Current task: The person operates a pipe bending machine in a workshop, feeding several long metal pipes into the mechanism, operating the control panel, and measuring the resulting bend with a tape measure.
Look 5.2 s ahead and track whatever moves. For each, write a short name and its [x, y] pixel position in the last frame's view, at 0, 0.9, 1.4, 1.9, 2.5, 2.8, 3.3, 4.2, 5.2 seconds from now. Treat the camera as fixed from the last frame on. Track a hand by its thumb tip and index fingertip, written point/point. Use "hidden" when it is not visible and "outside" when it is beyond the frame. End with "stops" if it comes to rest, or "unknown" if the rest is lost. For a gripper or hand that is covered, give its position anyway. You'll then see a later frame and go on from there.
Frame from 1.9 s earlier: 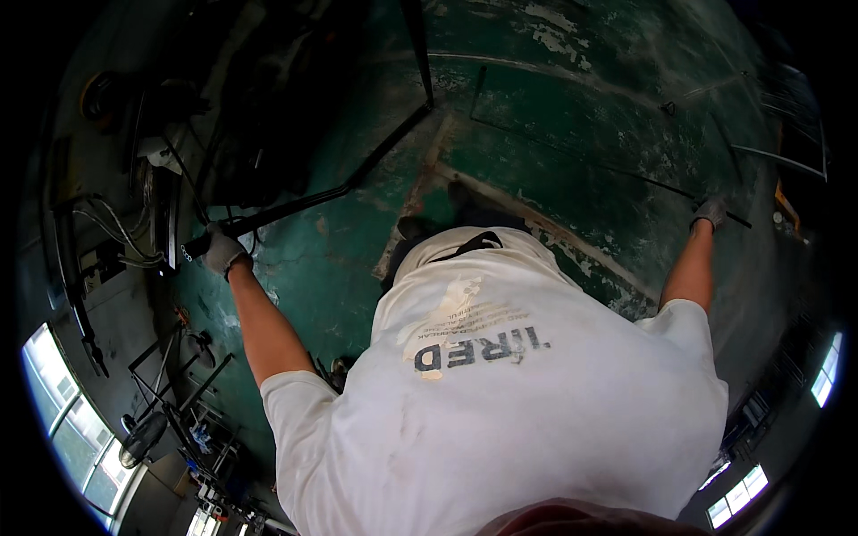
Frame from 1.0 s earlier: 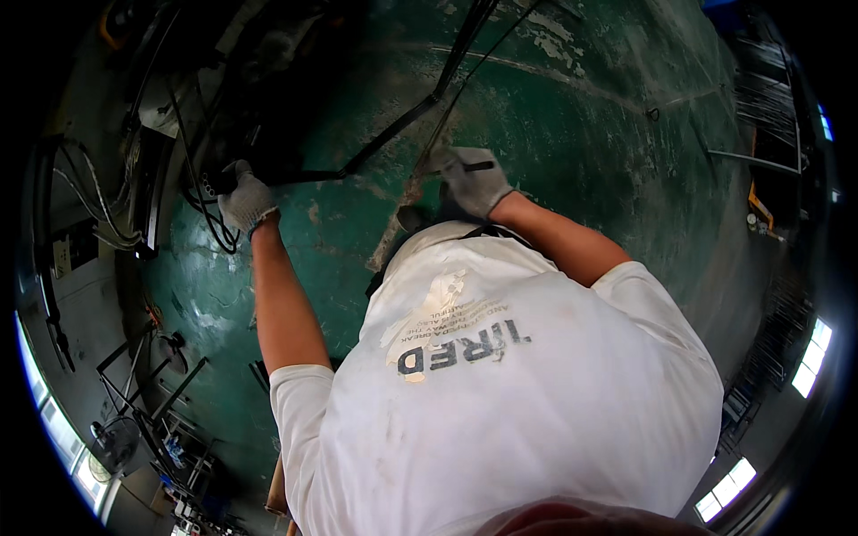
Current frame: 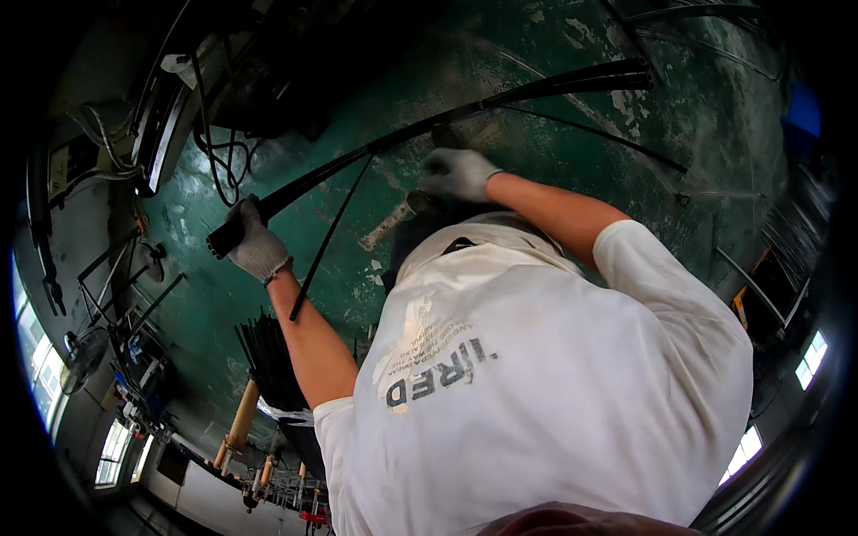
bundle of bent black metal pipes: [426, 126] [425, 150] [425, 156] [418, 159] [412, 164] [409, 162] [413, 175] [456, 163] [415, 178]
single bent black metal pipe: [429, 130] [428, 146] [429, 144] [426, 145] [416, 164] hidden hidden hidden hidden
left hand: [245, 206]/[245, 202] [248, 194]/[246, 191] [261, 218]/[251, 197] [274, 240]/[251, 207] [266, 218]/[258, 209] [269, 217]/[262, 211] [263, 223]/[256, 213] [255, 235]/[254, 223] [263, 226]/[260, 220]
right hand: [436, 188]/[440, 163] [581, 88]/[583, 93] [575, 83]/[578, 92] [572, 92]/[577, 100] [567, 98]/[574, 101] [567, 100]/[581, 90] [591, 85]/[589, 69] [583, 92]/[583, 77] [587, 87]/[594, 79]

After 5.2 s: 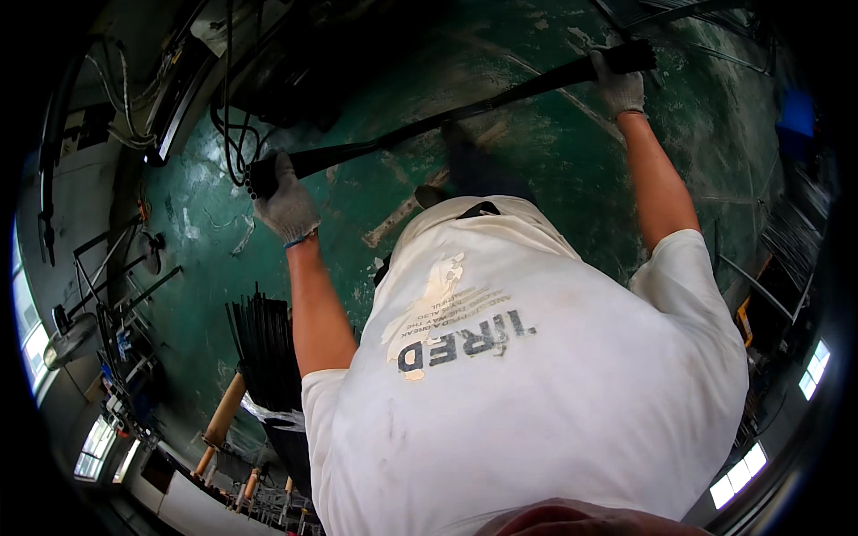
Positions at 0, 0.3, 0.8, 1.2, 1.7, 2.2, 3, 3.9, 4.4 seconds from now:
bundle of bent black metal pipes: [436, 122] [429, 132] [424, 132] [423, 131] [454, 125] [453, 129] [476, 133] [759, 86] [762, 47]
left hand: [279, 155]/[276, 153] [282, 149]/[279, 145] [285, 147]/[282, 142] [288, 147]/[285, 142] [279, 157]/[278, 149] [278, 159]/[275, 154] [337, 167]/[331, 171] outside outside
right hand: [590, 57]/[594, 53] [590, 53]/[597, 50] [596, 56]/[603, 53] [596, 56]/[602, 52] [599, 51]/[597, 46] [601, 48]/[604, 56] [581, 53]/[579, 54] [745, 85]/[727, 66] unknown

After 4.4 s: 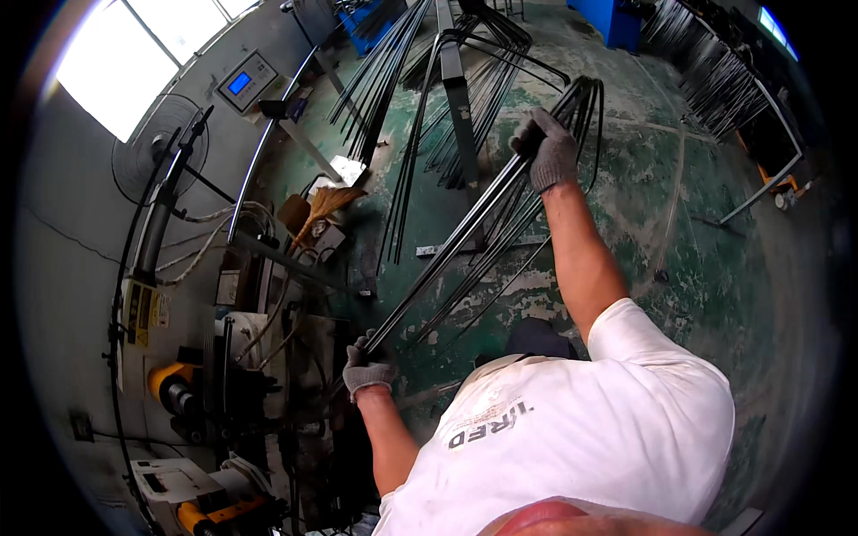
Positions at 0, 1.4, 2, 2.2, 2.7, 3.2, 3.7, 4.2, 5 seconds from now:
bundle of bent black metal pipes: [530, 174] [440, 59] [356, 116] stops
green tape measure: hidden hidden [107, 298] [107, 298] [133, 304] [168, 312] [214, 314] [196, 335] [213, 311]
left hand: [346, 345]/[352, 341] [305, 275]/[304, 277] [200, 354]/[195, 357] [208, 353]/[204, 353] [198, 360]/[195, 361] [187, 343]/[203, 332] [247, 320]/[247, 319] [261, 379]/[260, 375] [256, 328]/[250, 322]
right hand: [538, 109]/[533, 118] [446, 37]/[459, 34] [173, 195]/[166, 186] [123, 257]/[122, 244] [116, 314]/[115, 305] [210, 335]/[190, 343] [247, 327]/[243, 321] [265, 121]/[262, 118] [240, 305]/[242, 307]

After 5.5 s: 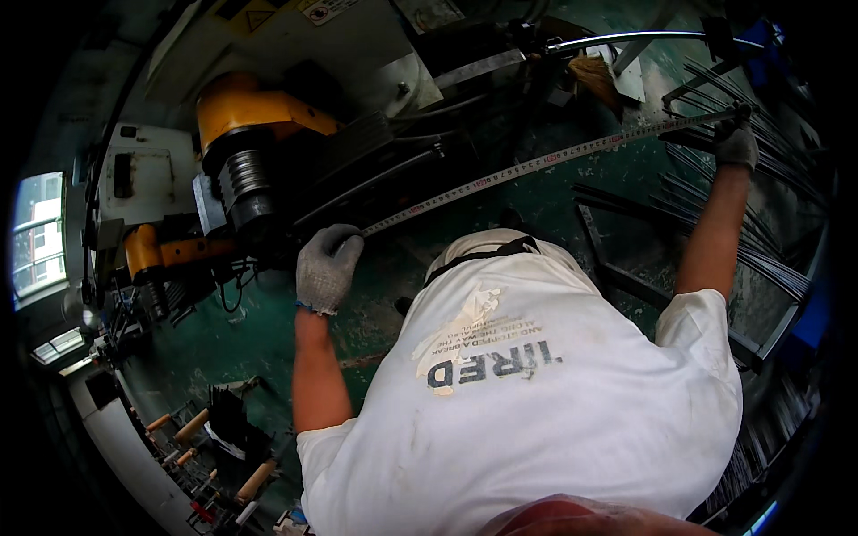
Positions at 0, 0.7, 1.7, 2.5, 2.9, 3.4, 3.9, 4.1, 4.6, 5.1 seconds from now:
green tape measure: [343, 241] [340, 218] [295, 217] [301, 217] [299, 224] [298, 215] stops
left hand: [359, 239]/[357, 230] [326, 210]/[318, 209] [308, 201]/[297, 210] [313, 201]/[290, 208] [312, 206]/[292, 216] [314, 201]/[295, 211] stops
right hand: [738, 102]/[725, 98] [607, 80]/[600, 82] [620, 63]/[612, 59] [627, 55]/[623, 61] stops

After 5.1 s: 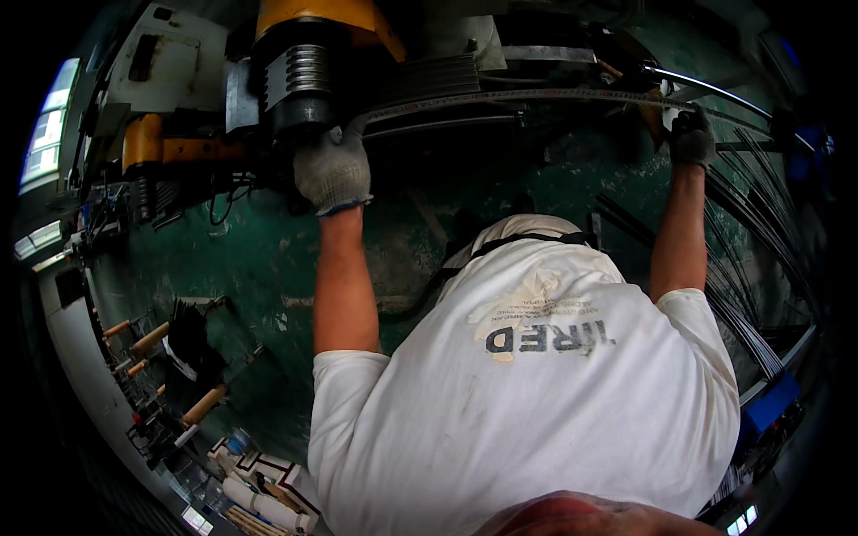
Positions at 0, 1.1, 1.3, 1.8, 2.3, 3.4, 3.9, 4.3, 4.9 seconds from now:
left hand: [363, 125]/[331, 130] [349, 124]/[315, 129] [350, 121]/[314, 123] [349, 126]/[309, 129] [356, 123]/[320, 125] stops

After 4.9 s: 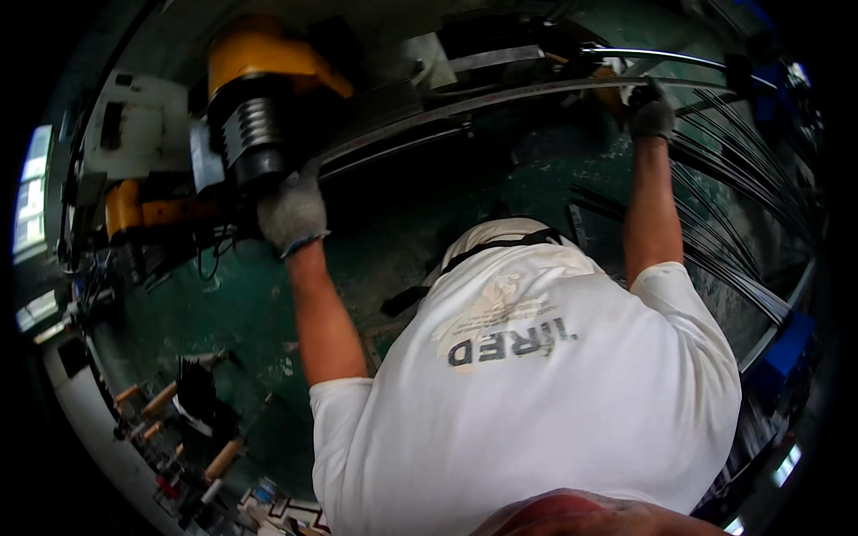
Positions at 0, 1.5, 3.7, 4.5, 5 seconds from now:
L-shaped hex key: hidden hidden hidden outside [715, 61]

